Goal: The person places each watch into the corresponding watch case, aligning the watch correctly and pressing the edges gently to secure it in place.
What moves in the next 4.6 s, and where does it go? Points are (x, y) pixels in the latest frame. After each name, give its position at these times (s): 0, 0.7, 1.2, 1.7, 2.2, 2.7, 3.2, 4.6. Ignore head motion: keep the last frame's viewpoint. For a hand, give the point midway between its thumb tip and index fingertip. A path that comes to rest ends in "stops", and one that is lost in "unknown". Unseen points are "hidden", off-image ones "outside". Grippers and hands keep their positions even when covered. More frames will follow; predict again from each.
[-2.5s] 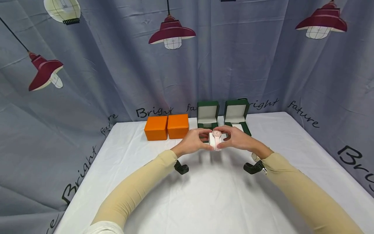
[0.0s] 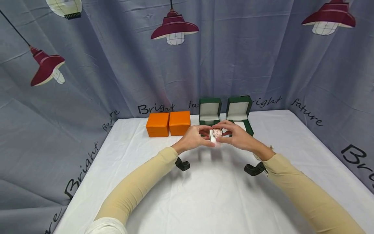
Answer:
pink watch: (217, 134) (217, 132) (217, 130) (216, 127) (215, 123) (214, 122) (215, 121) (212, 124)
white watch cushion: (214, 136) (215, 134) (215, 132) (214, 130) (214, 126) (214, 124) (214, 124) (213, 128)
left hand: (219, 137) (219, 135) (220, 133) (219, 130) (218, 125) stops
right hand: (218, 134) (219, 132) (220, 130) (219, 128) (219, 126) (218, 124) stops

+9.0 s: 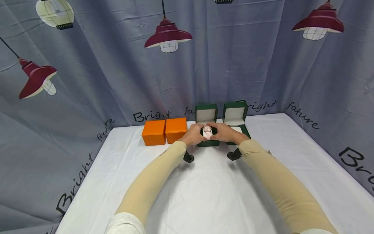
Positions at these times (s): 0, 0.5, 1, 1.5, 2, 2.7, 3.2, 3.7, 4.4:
left hand: (212, 133) (211, 134) (212, 134) (205, 123) (203, 108) (202, 105) (204, 109) (204, 115) (205, 127)
right hand: (212, 131) (213, 131) (214, 131) (217, 121) (218, 108) (217, 106) (217, 109) (218, 114) (219, 126)

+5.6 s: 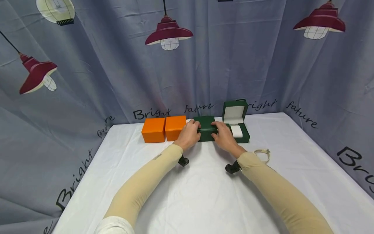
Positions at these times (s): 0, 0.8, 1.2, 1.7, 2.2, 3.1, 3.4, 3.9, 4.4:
green watch box: (205, 129) (199, 128) (197, 128) stops
left hand: (205, 131) (199, 129) (196, 129) (194, 129) (197, 128) (216, 129) (223, 129) (231, 128) (234, 129)
right hand: (216, 129) (209, 128) (207, 128) (206, 128) (206, 129) (230, 130) (235, 130) (242, 129) (247, 130)

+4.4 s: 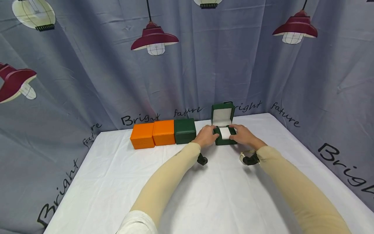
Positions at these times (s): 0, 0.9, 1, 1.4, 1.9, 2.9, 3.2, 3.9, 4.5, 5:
green watch box: (224, 125) (219, 126) (217, 126) (214, 128) stops
white watch cushion: (225, 133) (220, 134) (218, 134) (215, 136) (214, 136) (214, 136) (215, 136) (215, 133) (212, 129) (212, 131)
left hand: (222, 131) (216, 137) (215, 136) (213, 136) (216, 138) (217, 136) (218, 136) (220, 133) (217, 130) (216, 131)
right hand: (234, 131) (228, 133) (227, 133) (224, 135) stops

